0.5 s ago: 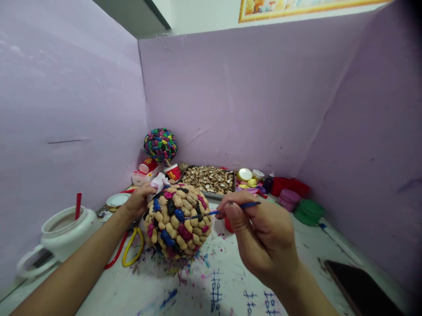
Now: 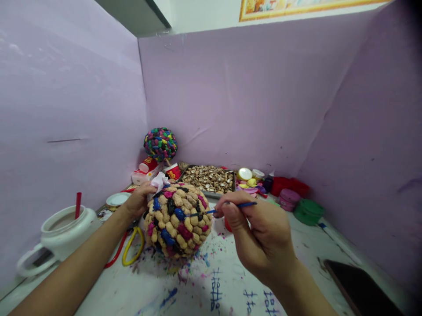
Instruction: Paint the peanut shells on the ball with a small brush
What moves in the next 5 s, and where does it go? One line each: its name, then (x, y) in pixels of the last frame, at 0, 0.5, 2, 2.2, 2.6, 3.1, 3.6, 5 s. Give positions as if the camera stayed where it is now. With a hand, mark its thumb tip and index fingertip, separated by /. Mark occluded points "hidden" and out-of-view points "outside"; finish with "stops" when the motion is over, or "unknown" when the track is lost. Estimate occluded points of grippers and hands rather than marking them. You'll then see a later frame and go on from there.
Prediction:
small blue paintbrush: (221, 211) (223, 209) (261, 191) (235, 184) (229, 209) (216, 214) (218, 215) (191, 236)
left hand: (159, 193)/(170, 180) (160, 193)/(170, 182) (159, 192)/(166, 185) (158, 193)/(163, 187) (156, 194)/(159, 190) stops
right hand: (229, 204)/(219, 216) (230, 203)/(225, 227) (254, 193)/(241, 183) (241, 193)/(232, 184) (236, 208)/(225, 206) (221, 214)/(209, 215) (223, 215)/(211, 219) (190, 234)/(178, 235)

